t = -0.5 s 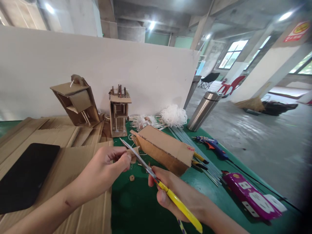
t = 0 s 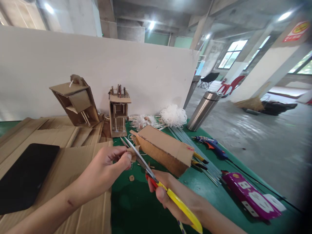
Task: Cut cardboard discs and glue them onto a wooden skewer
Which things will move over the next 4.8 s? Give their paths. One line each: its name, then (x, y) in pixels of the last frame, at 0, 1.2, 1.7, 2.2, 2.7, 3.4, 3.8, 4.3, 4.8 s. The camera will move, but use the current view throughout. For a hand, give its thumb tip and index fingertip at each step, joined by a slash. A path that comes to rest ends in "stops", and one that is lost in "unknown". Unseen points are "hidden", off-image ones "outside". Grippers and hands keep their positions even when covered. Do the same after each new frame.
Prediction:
left hand: (130, 152)/(129, 169) (130, 154)/(125, 172) (133, 152)/(132, 166) (134, 154)/(130, 171) (131, 158)/(129, 174) (134, 155)/(133, 166) (134, 155)/(134, 166) (135, 153)/(134, 162) (135, 157)/(133, 166)
right hand: (155, 189)/(155, 193) (157, 193)/(155, 193) (157, 187)/(160, 191) (148, 186)/(161, 193) (155, 191)/(157, 192) (157, 188)/(158, 193) (156, 189)/(157, 191) stops

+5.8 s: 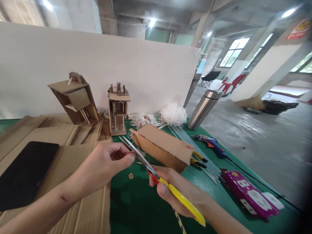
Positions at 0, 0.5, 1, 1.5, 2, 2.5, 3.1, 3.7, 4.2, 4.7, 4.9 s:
scissors with red and yellow handles: (158, 177) (158, 177) (157, 177) (158, 170) (166, 165) (168, 173) (172, 162) (162, 172) (161, 181) (160, 186) (160, 188)
small brown cardboard piece: (135, 153) (135, 153) (132, 149) (105, 128) (130, 161) (147, 179) (153, 171) (113, 129) (118, 143) (121, 159) (122, 162)
left hand: (135, 154)/(131, 165) (134, 154)/(131, 164) (132, 149)/(131, 157) (104, 131)/(98, 133) (131, 165)/(137, 163) (146, 180)/(152, 183) (148, 172)/(153, 175) (116, 136)/(121, 125) (115, 150)/(123, 140) (120, 168)/(128, 158) (119, 170)/(128, 161)
right hand: (157, 185)/(156, 189) (153, 185)/(160, 188) (158, 185)/(154, 190) (154, 172)/(155, 181) (164, 170)/(153, 177) (148, 189)/(152, 187) (153, 166)/(154, 175) (154, 181)/(157, 185) (154, 195)/(164, 195) (158, 201)/(167, 201) (160, 203)/(167, 202)

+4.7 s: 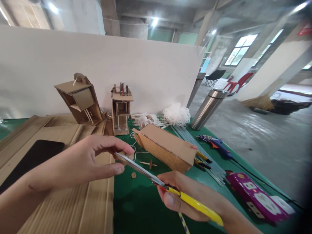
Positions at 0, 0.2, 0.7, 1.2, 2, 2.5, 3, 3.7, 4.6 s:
scissors with red and yellow handles: (163, 185) (163, 187) (163, 188) (163, 189) (163, 189) (163, 189) (163, 188) (164, 186) (205, 201)
small brown cardboard piece: (125, 157) (125, 160) (125, 164) (126, 166) (127, 166) (127, 166) (127, 163) (125, 158) (132, 160)
left hand: (123, 166)/(131, 157) (122, 169)/(132, 160) (124, 171)/(132, 162) (126, 174)/(133, 165) (128, 174)/(134, 165) (126, 174)/(133, 164) (127, 171)/(133, 163) (128, 168)/(134, 160) (138, 161)/(137, 166)
right hand: (161, 200)/(170, 201) (163, 202)/(170, 202) (160, 205)/(167, 204) (158, 205)/(166, 206) (158, 203)/(170, 201) (156, 204)/(172, 202) (156, 203)/(170, 200) (166, 197)/(167, 200) (196, 209)/(210, 210)

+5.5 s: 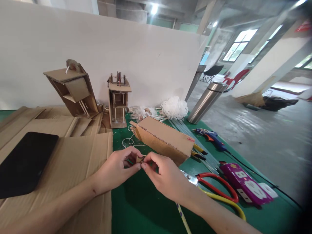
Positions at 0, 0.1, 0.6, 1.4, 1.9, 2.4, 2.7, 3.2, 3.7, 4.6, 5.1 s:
scissors with red and yellow handles: (197, 182) (197, 182) (197, 182) (197, 182) (197, 182) (198, 183) (201, 192) (218, 205) (204, 197) (175, 179) (171, 179)
small brown cardboard piece: (140, 160) (141, 160) (155, 152) (140, 179) (143, 185) stops
left hand: (143, 164)/(142, 160) (143, 165)/(142, 160) (135, 155)/(138, 151) (127, 167)/(132, 166) (132, 174)/(130, 172) (143, 185)/(147, 182) (144, 186)/(141, 186) (141, 194)/(141, 184) (130, 172)/(142, 167) (144, 173)/(149, 168) (139, 167)/(150, 165)
right hand: (144, 163)/(144, 168) (144, 163)/(145, 169) (157, 148)/(157, 156) (144, 177)/(144, 182) (167, 174)/(170, 181) (214, 196)/(203, 182) (221, 210)/(202, 188) outside/(210, 185) unknown

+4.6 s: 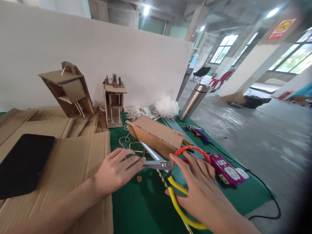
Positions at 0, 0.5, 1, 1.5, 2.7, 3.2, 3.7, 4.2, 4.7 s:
scissors with red and yellow handles: (167, 167) (164, 166) (167, 160) (161, 143) (150, 156) stops
left hand: (141, 165)/(145, 161) (137, 160)/(146, 158) (133, 156)/(141, 157) (138, 154)/(142, 156) (140, 177)/(140, 176) (140, 177)/(140, 180) (140, 177)/(140, 180) (139, 177)/(142, 182) (138, 177)/(142, 183)

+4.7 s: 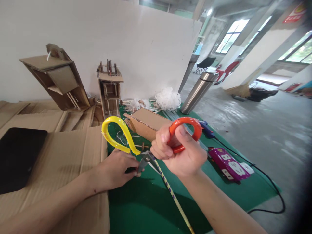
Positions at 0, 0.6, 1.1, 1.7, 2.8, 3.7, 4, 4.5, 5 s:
right hand: (180, 123)/(167, 144) (182, 123)/(169, 143) (180, 127)/(166, 148) (178, 130)/(163, 150) (182, 126)/(164, 144) (184, 130)/(166, 149) (183, 130)/(165, 149) (183, 130)/(165, 150) (180, 130)/(162, 146)

